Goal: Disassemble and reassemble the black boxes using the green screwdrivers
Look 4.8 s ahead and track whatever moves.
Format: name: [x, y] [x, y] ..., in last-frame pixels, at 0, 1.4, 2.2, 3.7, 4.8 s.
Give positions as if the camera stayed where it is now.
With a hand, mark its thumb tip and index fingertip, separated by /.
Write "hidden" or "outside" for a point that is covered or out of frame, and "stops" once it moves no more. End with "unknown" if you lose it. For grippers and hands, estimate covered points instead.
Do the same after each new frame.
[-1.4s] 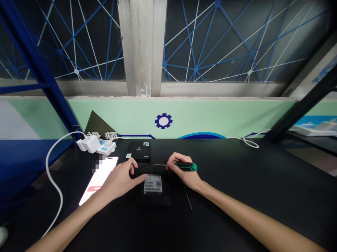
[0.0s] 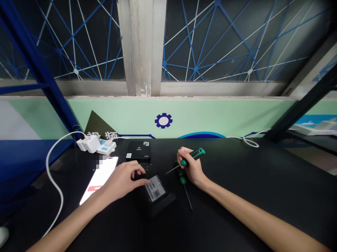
long green screwdriver: [185, 162] [175, 183] stops
short green screwdriver: [184, 184] [184, 184] [184, 184] [173, 145] [171, 141]
left hand: [150, 180]/[145, 176] [145, 173]/[148, 172] [146, 173]/[148, 172] [146, 175]/[147, 172] [152, 181]/[149, 167]
right hand: [179, 149]/[183, 162] [165, 161]/[164, 165] [177, 152]/[176, 151] [174, 128]/[176, 134] [165, 125]/[166, 135]

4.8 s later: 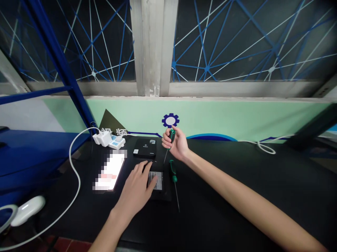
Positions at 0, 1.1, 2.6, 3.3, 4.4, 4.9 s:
short green screwdriver: [170, 141] [167, 139] [163, 143] [165, 149] [162, 145] [163, 149]
left hand: [155, 176]/[154, 164] [160, 198]/[151, 164] [155, 208]/[152, 165] [156, 208]/[153, 166] [156, 204]/[150, 164] [155, 204]/[151, 164]
right hand: [171, 125]/[171, 135] [168, 127]/[166, 137] [162, 132]/[163, 140] [164, 139]/[166, 141] [165, 139]/[164, 131] [164, 137]/[164, 139]

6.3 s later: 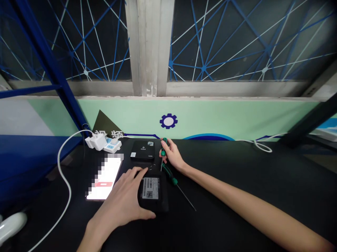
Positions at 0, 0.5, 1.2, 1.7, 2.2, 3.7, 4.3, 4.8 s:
short green screwdriver: [163, 153] [163, 152] [171, 146] [174, 164] [183, 173] [184, 202] stops
left hand: [151, 214]/[148, 168] [152, 214]/[148, 168] [154, 212]/[149, 168] [158, 204]/[146, 166] [156, 204]/[148, 166] [152, 204]/[146, 167] [154, 204]/[148, 172] [155, 202]/[147, 172]
right hand: [161, 141]/[160, 141] [162, 140]/[161, 140] [170, 131]/[169, 131] [167, 153]/[167, 150] [173, 157]/[173, 158] [164, 173]/[163, 169] [164, 165]/[165, 170] [160, 162]/[166, 167]

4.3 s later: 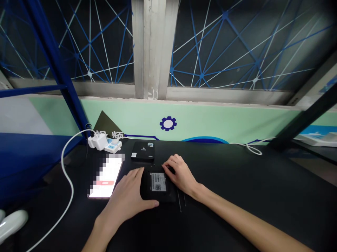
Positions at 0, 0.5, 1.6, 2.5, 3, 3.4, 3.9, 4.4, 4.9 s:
black box cover with white label: [160, 185] [160, 185] [160, 185] [160, 183] [160, 184] [160, 183] [160, 182] [164, 166] [154, 154]
left hand: [156, 202]/[149, 172] [157, 200]/[148, 172] [157, 199]/[150, 174] [158, 200]/[151, 173] [157, 201]/[150, 173] [157, 201]/[149, 172] [157, 200]/[147, 169] [156, 200]/[151, 169] [148, 183]/[146, 169]
right hand: [164, 165]/[165, 170] [160, 162]/[166, 167] [161, 161]/[165, 167] [168, 201]/[162, 167] [169, 211]/[160, 169] [170, 206]/[159, 170] [170, 201]/[159, 170] [171, 179]/[173, 163] [155, 165]/[164, 155]

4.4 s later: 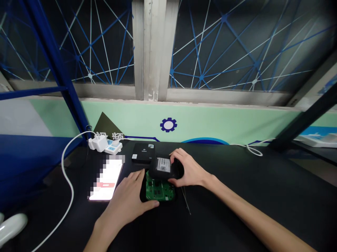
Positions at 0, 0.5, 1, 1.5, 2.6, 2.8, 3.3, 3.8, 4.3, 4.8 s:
black box cover with white label: [165, 168] [154, 155] stops
green circuit board: [160, 189] [160, 189] [160, 189] [160, 185] [160, 185] [160, 186] [169, 179] [178, 167] [179, 166] [174, 171]
left hand: [157, 202]/[151, 170] [149, 185]/[147, 170] [144, 182]/[146, 170] [144, 183]/[146, 170] [144, 182]/[146, 169] [143, 183]/[147, 169] [144, 182]/[147, 168] [144, 183]/[148, 169] [142, 184]/[147, 169] [142, 185]/[146, 169]
right hand: [172, 180]/[173, 165] [156, 166]/[165, 157] [153, 166]/[163, 158] [171, 176]/[169, 174] [171, 180]/[170, 181] [172, 181]/[172, 181] [171, 176]/[173, 177] [176, 169]/[178, 170] [176, 168]/[178, 170] [172, 172]/[174, 172]

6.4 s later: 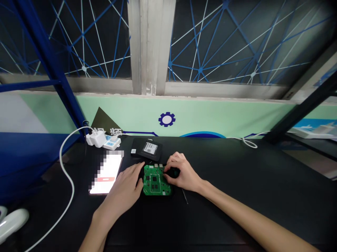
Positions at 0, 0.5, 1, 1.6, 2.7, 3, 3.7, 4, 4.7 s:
black box cover with white label: [151, 150] [151, 150] [151, 150] [157, 151] [159, 178] stops
left hand: [141, 177]/[145, 163] [141, 177]/[144, 163] [141, 177]/[144, 163] [141, 176]/[144, 163] [140, 171]/[145, 166] [141, 172]/[146, 166] [142, 172]/[144, 166] [145, 174]/[145, 165] [147, 185]/[145, 164]
right hand: [166, 175]/[166, 174] [167, 171]/[166, 170] [153, 161]/[155, 141] [156, 163]/[156, 143] [166, 199]/[158, 173] [166, 200]/[159, 174] [167, 200]/[160, 176] [166, 201]/[164, 179] [165, 200]/[172, 181]

